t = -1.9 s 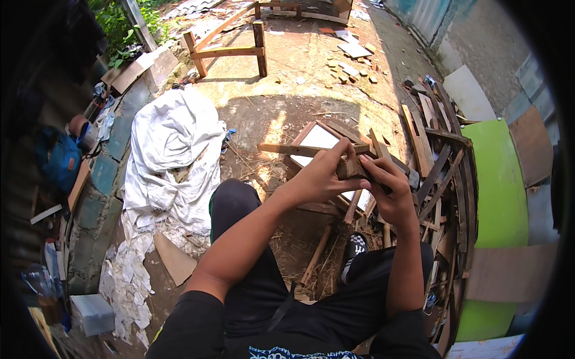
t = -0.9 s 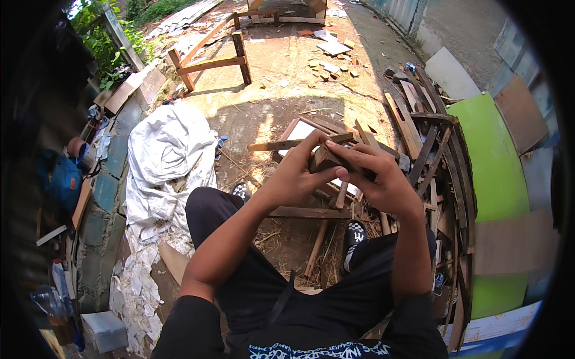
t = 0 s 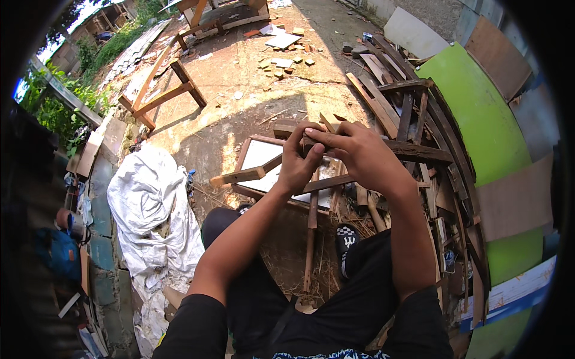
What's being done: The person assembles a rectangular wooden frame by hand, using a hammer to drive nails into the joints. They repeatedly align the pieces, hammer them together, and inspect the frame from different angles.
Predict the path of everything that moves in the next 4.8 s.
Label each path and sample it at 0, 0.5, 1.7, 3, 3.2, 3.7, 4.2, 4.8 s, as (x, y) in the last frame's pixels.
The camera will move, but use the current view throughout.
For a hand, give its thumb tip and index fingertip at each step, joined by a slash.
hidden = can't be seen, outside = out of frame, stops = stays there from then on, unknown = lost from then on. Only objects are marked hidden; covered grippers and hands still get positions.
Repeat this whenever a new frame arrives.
dark wooden frame: (377, 147) (357, 142) (337, 141) (352, 145) (360, 142) (377, 132) (367, 144) (369, 143)
claw hammer with wooden handle: (314, 199) (314, 199) (321, 184) (433, 139) (453, 136) (466, 143) (463, 133) (464, 133)
left hand: (324, 144)/(321, 131) (303, 141)/(300, 129) (267, 124)/(276, 131) (299, 132)/(298, 135) (316, 145)/(307, 132) (332, 155)/(320, 135) (323, 150)/(306, 130) (321, 148)/(308, 131)
right hand: (337, 151)/(309, 134) (320, 152)/(291, 135) (316, 203)/(330, 195) (415, 144)/(415, 140) (428, 141)/(429, 138) (444, 144)/(444, 143) (440, 141)/(441, 140) (442, 139)/(443, 139)

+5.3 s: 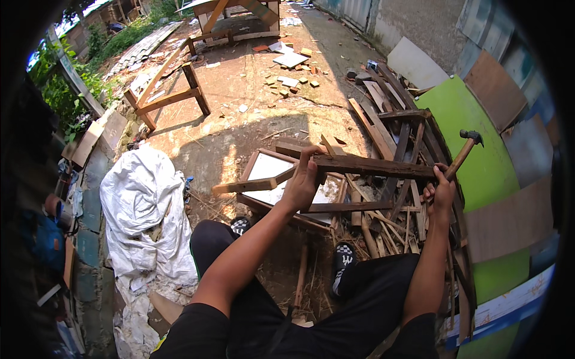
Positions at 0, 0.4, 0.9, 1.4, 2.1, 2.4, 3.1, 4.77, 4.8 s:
claw hammer with wooden handle: (458, 159) (453, 158) (454, 161) (453, 160) (449, 162) (450, 162) (451, 163) (392, 261) (387, 265)
left hand: (313, 161)/(319, 152) (327, 172)/(316, 156) (333, 173)/(321, 153) (338, 174)/(324, 154) (343, 176)/(333, 158) (344, 176)/(334, 157) (324, 158)/(342, 161) (295, 159)/(308, 170) (295, 159)/(309, 170)
right hand: (436, 167)/(436, 167) (434, 164)/(434, 164) (438, 167)/(438, 165) (438, 168)/(439, 166) (440, 172)/(439, 169) (441, 173)/(441, 170) (440, 173)/(440, 171) (387, 257)/(381, 261) (375, 264)/(368, 270)

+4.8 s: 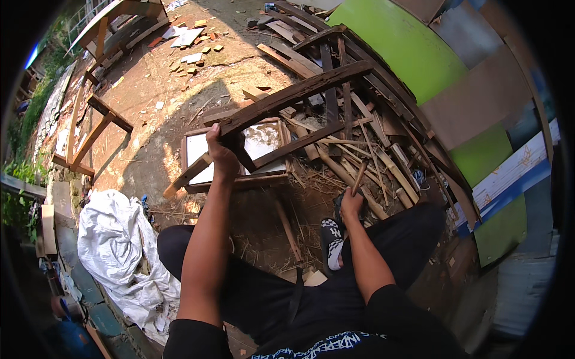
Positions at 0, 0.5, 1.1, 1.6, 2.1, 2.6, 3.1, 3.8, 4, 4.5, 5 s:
dark wooden frame: (292, 94) (277, 89) (273, 86) (272, 87) (274, 84) (275, 84) (273, 85) (271, 85) (267, 85) stops
claw hammer with wooden handle: (358, 181) (323, 195) (323, 195) hidden hidden hidden hidden hidden hidden hidden hidden
small black plastic bag: (340, 207) (347, 197) (317, 178) (311, 185) (314, 182) (313, 186) stops
left hand: (212, 125)/(231, 127) (183, 131)/(211, 131) (187, 127)/(214, 132) (185, 129)/(213, 129) (186, 124)/(217, 129) (188, 123)/(217, 128) (187, 124)/(217, 131) (187, 127)/(218, 129) (185, 130)/(216, 130) (186, 128)/(216, 133) (189, 124)/(217, 126)
right hand: (348, 186)/(345, 194) (338, 200)/(350, 193) (342, 172)/(332, 177) (312, 202)/(308, 193) (309, 192)/(313, 183) (316, 184)/(310, 191) (314, 180)/(321, 174) (335, 186)/(334, 190) (324, 191)/(324, 193) (317, 187)/(321, 187) (325, 191)/(324, 188)

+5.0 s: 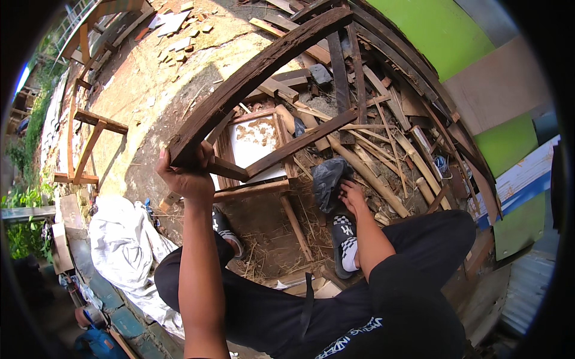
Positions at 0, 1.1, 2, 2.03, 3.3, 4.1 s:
dark wooden frame: (252, 74) (249, 84) (259, 99) (257, 99) stops
small black plastic bag: (330, 182) (319, 194) stops
small metal nail: hidden (275, 90) (193, 102) (192, 103) (185, 106) (185, 106)
left hand: (157, 152)/(192, 147) (183, 132)/(214, 135) (222, 129)/(223, 121) (223, 128)/(224, 121) (216, 145)/(203, 137) (218, 140)/(210, 135)
right hand: (340, 184)/(339, 179) (276, 95)/(252, 78) (201, 101)/(202, 99) (202, 101)/(202, 99) (196, 112)/(201, 109) (197, 108)/(199, 106)

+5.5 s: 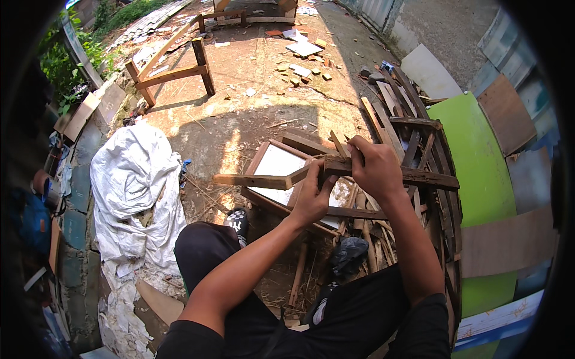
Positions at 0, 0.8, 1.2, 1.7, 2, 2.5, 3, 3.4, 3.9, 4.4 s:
small metal nail: (346, 138) (345, 137) (347, 139) (345, 139) (345, 139) (346, 140) (343, 140) (336, 150) (332, 153) hidden
left hand: (335, 177)/(333, 163) (342, 167)/(336, 151) (341, 168)/(335, 152) (344, 169)/(336, 152) (343, 168)/(337, 152) (341, 171)/(333, 158) (340, 171)/(331, 160) (338, 171)/(330, 160) (337, 173)/(329, 160) (339, 177)/(330, 163)
right hand: (352, 148)/(352, 148) (352, 148)/(351, 146) (352, 147)/(352, 145) (353, 147)/(353, 144) (353, 147)/(352, 145) (353, 149)/(352, 147) (344, 150)/(342, 139) (343, 157)/(342, 149) (340, 158)/(341, 153) (342, 162)/(344, 158)

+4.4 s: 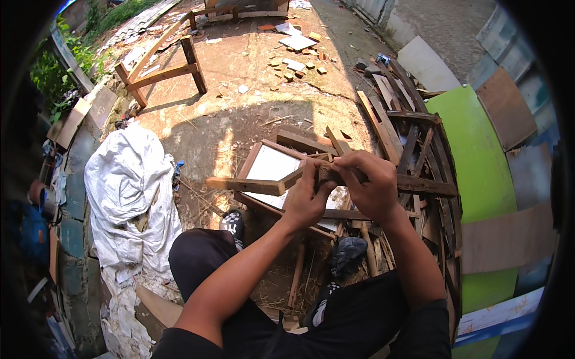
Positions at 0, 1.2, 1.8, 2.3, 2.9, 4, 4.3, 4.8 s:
claw hammer with wooden handle: hidden hidden hidden hidden hidden hidden (331, 264) (346, 283)
small black plastic bag: (348, 255) (348, 255) (348, 255) (348, 255) (348, 255) (356, 250) (362, 268) (362, 268)
left hand: (335, 181)/(325, 166) (334, 186)/(325, 168) (332, 184)/(325, 166) (331, 179)/(326, 163) (326, 181)/(318, 166) (323, 183)/(312, 166) (322, 180)/(315, 163) (323, 176)/(317, 164)
right hand: (338, 167)/(340, 163) (333, 171)/(331, 165) (331, 171)/(330, 166) (337, 170)/(331, 162) (352, 272)/(347, 271) (323, 265)/(330, 266) (331, 257)/(327, 257) (347, 275)/(336, 277)

